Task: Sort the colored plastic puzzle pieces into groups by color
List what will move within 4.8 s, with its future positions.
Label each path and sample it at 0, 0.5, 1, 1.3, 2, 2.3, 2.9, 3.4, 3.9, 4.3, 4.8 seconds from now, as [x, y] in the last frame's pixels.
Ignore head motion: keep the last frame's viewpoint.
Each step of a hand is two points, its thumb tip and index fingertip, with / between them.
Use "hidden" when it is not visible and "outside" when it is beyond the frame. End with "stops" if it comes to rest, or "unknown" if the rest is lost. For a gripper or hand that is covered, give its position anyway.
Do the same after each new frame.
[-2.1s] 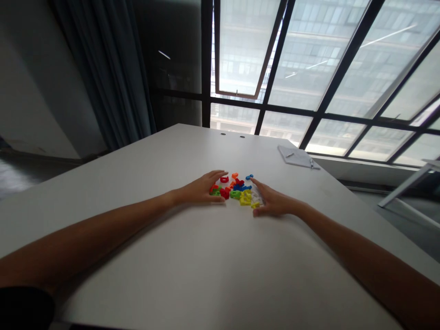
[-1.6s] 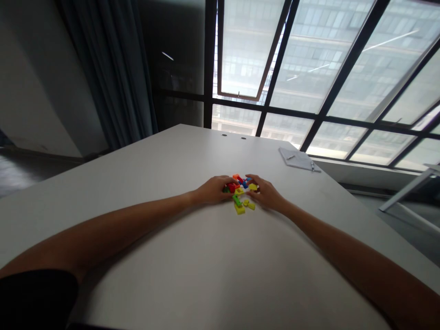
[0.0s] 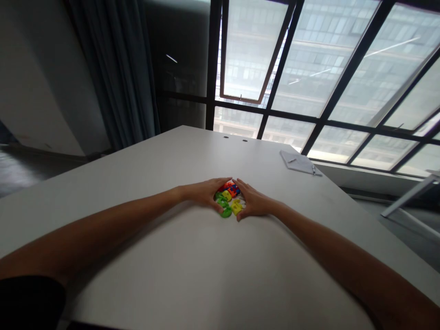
pile of colored plastic puzzle pieces: [230, 199] [193, 186] [187, 181] [187, 181] [187, 181] [187, 181] [187, 181] [187, 181] [187, 181] [190, 182] [195, 184]
left hand: [221, 212]/[232, 178] [195, 169]/[196, 163] [216, 189]/[218, 186] [241, 211]/[247, 198] [233, 224]/[237, 198] [233, 223]/[237, 198] [233, 223]/[237, 198] [227, 201]/[229, 193] [212, 188]/[212, 187] [191, 166]/[193, 160] [197, 179]/[200, 171]
right hand: [236, 222]/[233, 180] [191, 202]/[198, 167] [229, 187]/[230, 166] [264, 201]/[261, 181] [251, 224]/[251, 198] unknown

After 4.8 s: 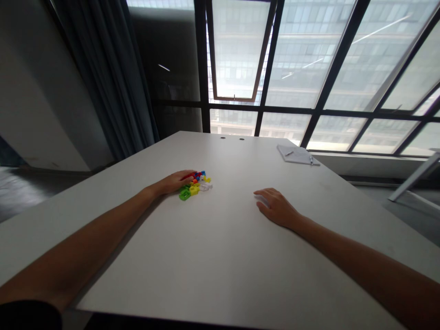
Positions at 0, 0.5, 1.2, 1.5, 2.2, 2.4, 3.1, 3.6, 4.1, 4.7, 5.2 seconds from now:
pile of colored plastic puzzle pieces: [195, 184] [238, 213] [236, 213] [236, 217] stops
small yellow puzzle piece: hidden [234, 182] [240, 189] [244, 195] [246, 186] [245, 185] [243, 184] [257, 172] [269, 177] [271, 174] [263, 170]
left hand: [196, 179]/[198, 172] [238, 204]/[241, 191] [236, 192]/[240, 189] [237, 191]/[243, 187] [241, 189]/[243, 188] [243, 187]/[242, 192] [240, 188]/[238, 188] [234, 185]/[237, 183] [235, 186]/[236, 185] [235, 187]/[237, 187] [232, 186]/[233, 186]
right hand: [259, 203]/[254, 195] [256, 207]/[251, 196] [262, 205]/[250, 198] [261, 196]/[249, 193] [247, 187]/[248, 185] [246, 185]/[248, 184] [247, 189]/[248, 178] [260, 178]/[261, 173] [274, 181]/[271, 177] [274, 180]/[273, 172] [266, 177]/[264, 173]

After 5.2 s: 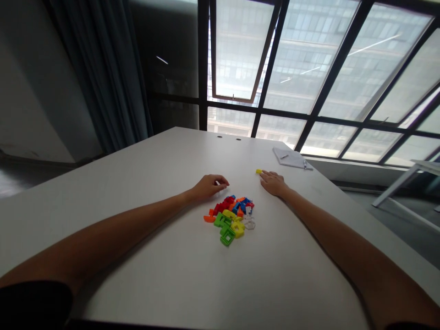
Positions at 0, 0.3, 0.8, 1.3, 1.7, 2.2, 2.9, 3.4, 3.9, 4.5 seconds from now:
small yellow puzzle piece: [258, 171] [251, 167] [236, 168] stops
yellow square puzzle piece: [228, 214] [228, 214] [228, 214] [228, 216] [237, 191] [234, 193] [240, 184] [256, 172] [246, 168] [245, 169]
left hand: [227, 186]/[228, 187] [220, 191]/[223, 192] [220, 195]/[225, 196] [220, 195]/[224, 196] [226, 190]/[227, 188] [232, 197]/[232, 191] [228, 190]/[230, 181] [226, 190]/[228, 187] [225, 189]/[227, 188] [227, 196]/[230, 196]
right hand: [261, 179]/[259, 174] [255, 175]/[253, 167] [242, 176]/[240, 173] [226, 221]/[223, 215] [238, 195]/[235, 189] [234, 198]/[236, 187] [246, 189]/[246, 182] [259, 174]/[258, 172] [254, 174]/[249, 166] [244, 199]/[240, 201]

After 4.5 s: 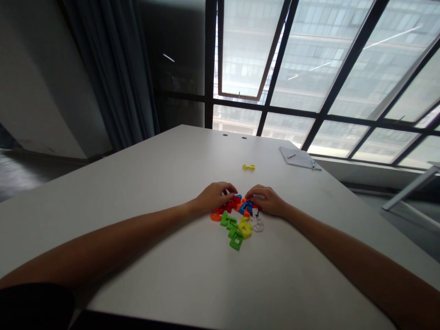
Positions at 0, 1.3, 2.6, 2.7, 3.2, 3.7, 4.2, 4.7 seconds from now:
orange puzzle piece: [244, 200] [241, 193] [247, 180] stops
small blue puzzle piece: hidden [239, 199] [239, 199] [239, 199] [239, 199] [241, 198] [242, 196] [246, 187]
right hand: [250, 199]/[246, 200] [244, 198]/[244, 193] [251, 189]/[250, 180] [251, 189]/[251, 177] [252, 192]/[249, 192] [246, 200]/[243, 197] [248, 199]/[244, 195] [251, 192]/[252, 184]

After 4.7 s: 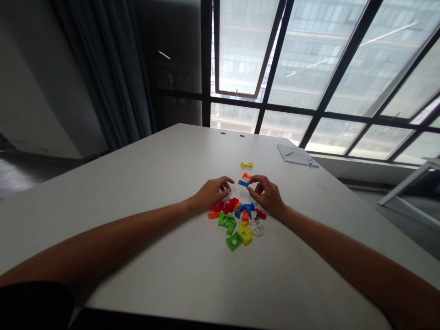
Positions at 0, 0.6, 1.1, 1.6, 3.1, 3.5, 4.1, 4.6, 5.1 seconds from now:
small blue puzzle piece: [243, 183] [268, 171] [267, 166] stops
blue square puzzle piece: [248, 207] [248, 207] [248, 207] [249, 207] [240, 191] [240, 191] [270, 174] [271, 168] [271, 168]
left hand: [227, 192]/[234, 184] [229, 192]/[234, 190] [236, 198]/[238, 196] [238, 216]/[241, 206] [237, 195]/[236, 189] [237, 195]/[237, 187] [234, 189]/[235, 185] [233, 191]/[235, 189] [237, 197]/[240, 197]
right hand: [249, 189]/[250, 181] [272, 177]/[270, 173] [264, 179]/[262, 176] [252, 206]/[250, 205] [244, 196]/[243, 186] [245, 194]/[244, 187] [273, 179]/[273, 174] [270, 173]/[277, 164] [251, 193]/[247, 194]

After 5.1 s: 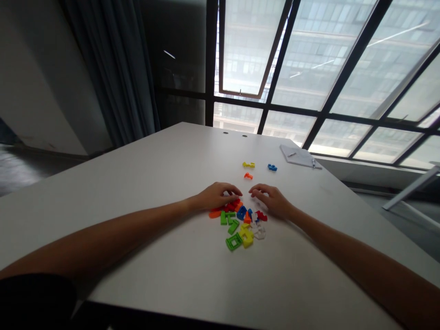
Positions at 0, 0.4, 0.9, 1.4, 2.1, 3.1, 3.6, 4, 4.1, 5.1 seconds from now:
blue square puzzle piece: [241, 213] [243, 212] [238, 189] [241, 190] [242, 190] [280, 170] [276, 169] stops
white puzzle piece: [255, 207] [255, 207] [255, 207] [255, 207] [255, 207] [255, 207] [255, 207] [253, 205] [253, 202] [241, 192]
left hand: [238, 197]/[241, 197] [240, 196]/[242, 197] [241, 196]/[238, 198] [241, 198]/[239, 192] stops
right hand: [253, 193]/[249, 194] [245, 208]/[244, 206] [241, 196]/[247, 196] [243, 196]/[244, 186] [246, 195]/[248, 184] [278, 176]/[284, 170] [267, 187]/[263, 186] [254, 208]/[249, 204] [254, 205]/[250, 201] [243, 198]/[244, 192]

